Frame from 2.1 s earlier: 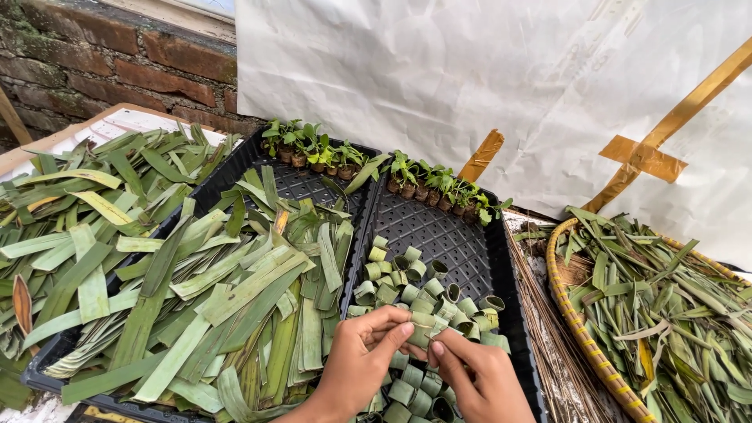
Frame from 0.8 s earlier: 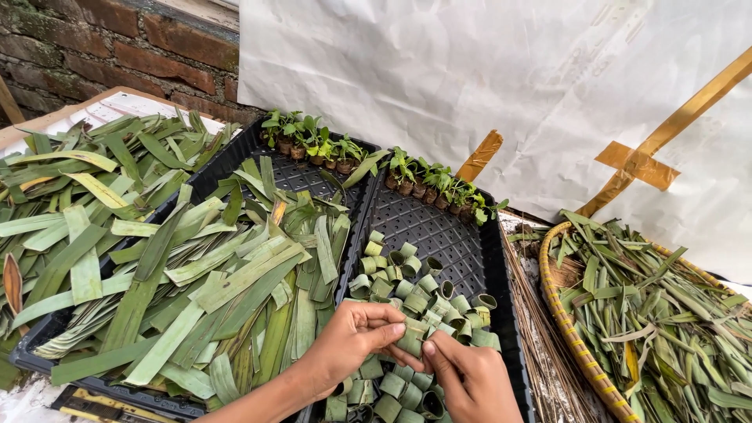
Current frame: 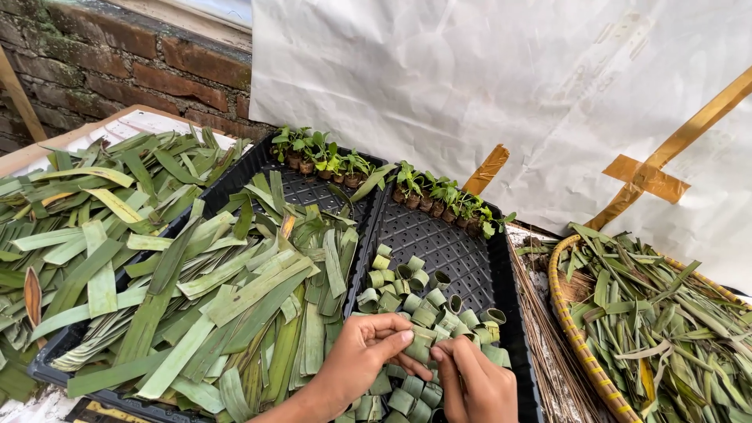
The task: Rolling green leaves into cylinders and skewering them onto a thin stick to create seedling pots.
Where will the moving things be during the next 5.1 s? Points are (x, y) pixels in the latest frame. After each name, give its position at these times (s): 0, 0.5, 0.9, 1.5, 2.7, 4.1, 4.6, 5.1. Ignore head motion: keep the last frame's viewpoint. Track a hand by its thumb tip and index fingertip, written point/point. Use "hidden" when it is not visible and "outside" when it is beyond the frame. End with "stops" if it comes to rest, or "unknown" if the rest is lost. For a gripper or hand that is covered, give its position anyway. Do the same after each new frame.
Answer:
green leaf roll: (421, 344) (417, 346) (426, 339) (429, 339) (420, 333) (444, 338) hidden hidden
left hand: (414, 333)/(413, 346) (411, 336)/(412, 345) (418, 344)/(419, 340) (429, 354)/(425, 346) (421, 343)/(419, 347) (414, 346)/(427, 316) (422, 377)/(427, 373) outside
right hand: (441, 350)/(437, 359) (435, 350)/(435, 365) (439, 344)/(439, 361) (439, 348)/(434, 360) (430, 349)/(426, 355) (459, 347)/(455, 302) (523, 344)/(528, 354) (563, 389)/(552, 393)

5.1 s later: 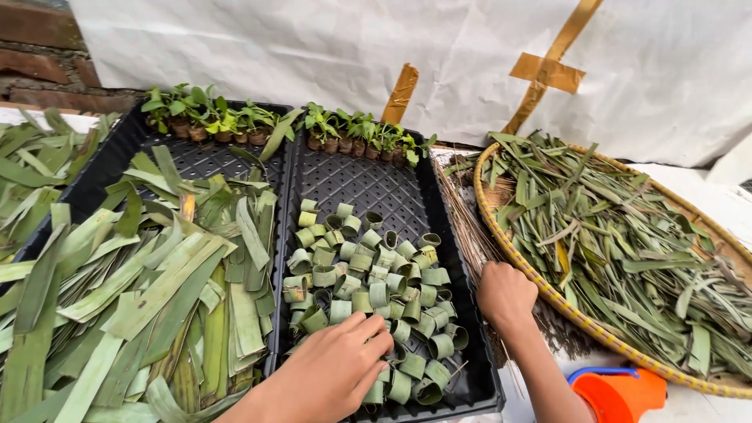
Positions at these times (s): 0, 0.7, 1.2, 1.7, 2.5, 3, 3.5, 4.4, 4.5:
long thin wooden stick: hidden (409, 254) (421, 264) (417, 273) (447, 296) (452, 298) (456, 300) hidden hidden
left hand: (383, 369)/(377, 359) (358, 285)/(342, 231) (321, 252)/(325, 216) (320, 261)/(326, 259) (347, 284)/(351, 285) (346, 284)/(348, 287) (272, 300)/(272, 288) (260, 315)/(233, 322) (257, 313)/(237, 320)
right hand: (500, 285)/(492, 292) (497, 334)/(485, 325) (517, 305)/(506, 296) (512, 278)/(512, 270) (375, 292)/(371, 283) (362, 288)/(361, 288) (379, 285)/(371, 281) (362, 319)/(368, 312) (360, 324)/(368, 317)

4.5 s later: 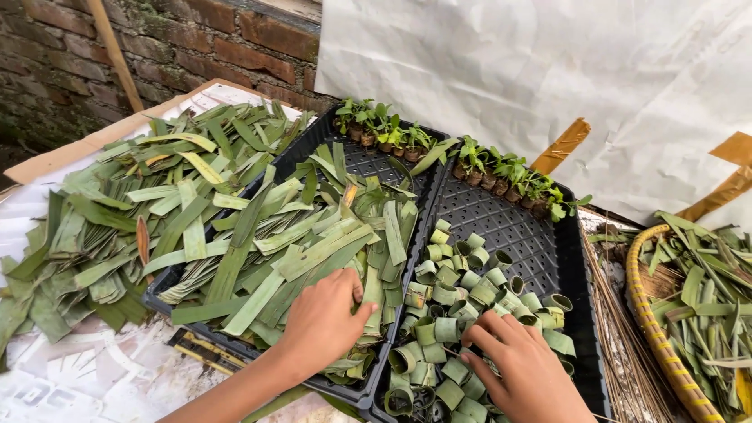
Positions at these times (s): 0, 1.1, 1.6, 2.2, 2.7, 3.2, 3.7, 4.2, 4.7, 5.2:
long thin wooden stick: hidden (611, 392) (611, 392) (611, 392) (611, 392) (611, 392) (611, 392) (611, 392) (611, 392) (591, 393)
green leaf strip: hidden (537, 326) (504, 323) (488, 317) (476, 307) (493, 313) (507, 308) (502, 306) (480, 284) (478, 286)
left hand: (376, 305)/(357, 303) (516, 358)/(524, 330) (504, 331)/(505, 331) (482, 320)/(489, 319) (468, 306)/(487, 289) (483, 314)/(500, 305) (497, 326)/(495, 315) (493, 316)/(494, 316) (473, 294)/(475, 295) (473, 295)/(477, 295)
right hand: (461, 356)/(469, 353) (565, 311)/(561, 310) (534, 325)/(524, 304) (508, 318)/(507, 298) (472, 338)/(479, 299) (499, 326)/(504, 330) (513, 321)/(516, 330) (509, 322)/(507, 328) (462, 351)/(475, 349) (458, 368)/(472, 358)

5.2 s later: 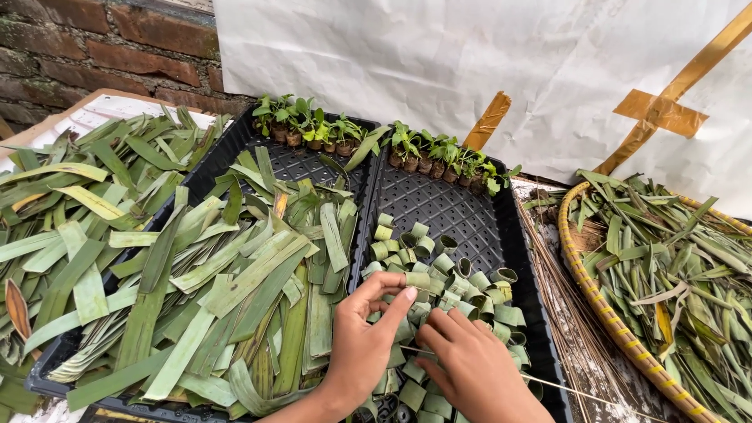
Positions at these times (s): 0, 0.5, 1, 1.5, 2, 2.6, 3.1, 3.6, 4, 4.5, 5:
long thin wooden stick: (531, 378) (527, 356) (535, 344) (540, 353) (543, 371) (551, 366) (550, 355) (545, 367) (550, 363) (548, 361) hidden
green leaf strip: (418, 281) (420, 286) (430, 289) (433, 292) (437, 303) (436, 295) (434, 311) (430, 320) (434, 312) (435, 306) (439, 318)
left hand: (414, 292)/(420, 290) (415, 294)/(420, 292) (423, 304)/(429, 292) (428, 312)/(431, 298) (428, 322)/(435, 315) (423, 306)/(427, 298) (426, 308)/(432, 319) (426, 309)/(429, 323) (424, 311)/(436, 316) (434, 319)/(436, 315) (436, 322)/(436, 330)
right hand: (415, 361)/(427, 348) (437, 352)/(428, 349) (446, 319)/(441, 314) (449, 320)/(444, 312) (449, 325)/(444, 327) (444, 319)/(445, 321) (453, 322)/(451, 331) (446, 326)/(447, 341) (449, 319)/(446, 332) (450, 318)/(448, 328) (440, 331)/(448, 344)

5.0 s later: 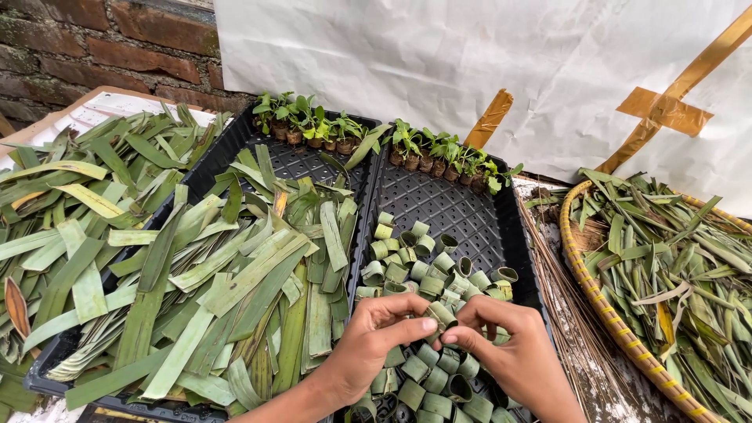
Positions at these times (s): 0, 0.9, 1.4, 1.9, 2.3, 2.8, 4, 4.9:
long thin wooden stick: hidden hidden (550, 349) (544, 349) (489, 325) stops
green leaf strip: (439, 318) (424, 309) hidden hidden hidden hidden hidden hidden
green leaf strip: hidden hidden hidden hidden hidden hidden (322, 333) (334, 345)
left hand: (436, 322)/(437, 330) (425, 321)/(422, 305) (419, 320)/(432, 310) (425, 320)/(430, 317) (333, 328)/(341, 324) (285, 341)/(303, 304) (297, 322)/(323, 319) (289, 328)/(330, 311)
right hand: (441, 332)/(449, 344) (462, 310)/(450, 303) (446, 319)/(443, 300) (441, 328)/(438, 301) (366, 360)/(363, 326) (314, 347)/(314, 327) (323, 345)/(331, 336) (332, 361)/(331, 358)

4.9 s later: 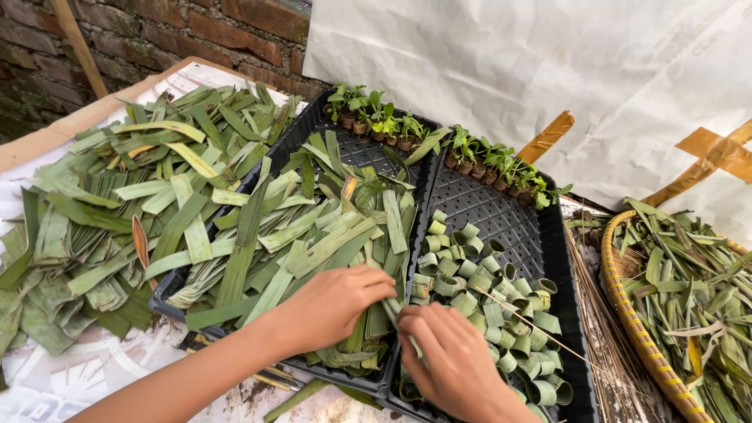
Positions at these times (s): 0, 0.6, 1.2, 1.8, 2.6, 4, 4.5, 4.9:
green leaf strip: (399, 322) (463, 336) (506, 399) (486, 403) (504, 346) (531, 330) (482, 303) (470, 290)
left hand: (356, 301)/(394, 292) (429, 346)/(432, 344) (505, 398)/(502, 407) (489, 373)/(489, 365) (487, 327)/(512, 328) (529, 346)/(527, 345) (476, 312)/(484, 307) (469, 293)/(474, 293)
right hand: (401, 335)/(401, 332) (515, 397)/(518, 396) (530, 387)/(528, 369) (526, 393)/(511, 373) (517, 372)/(511, 348) (538, 336)/(536, 352) (511, 327)/(519, 310) (537, 324)/(529, 322)

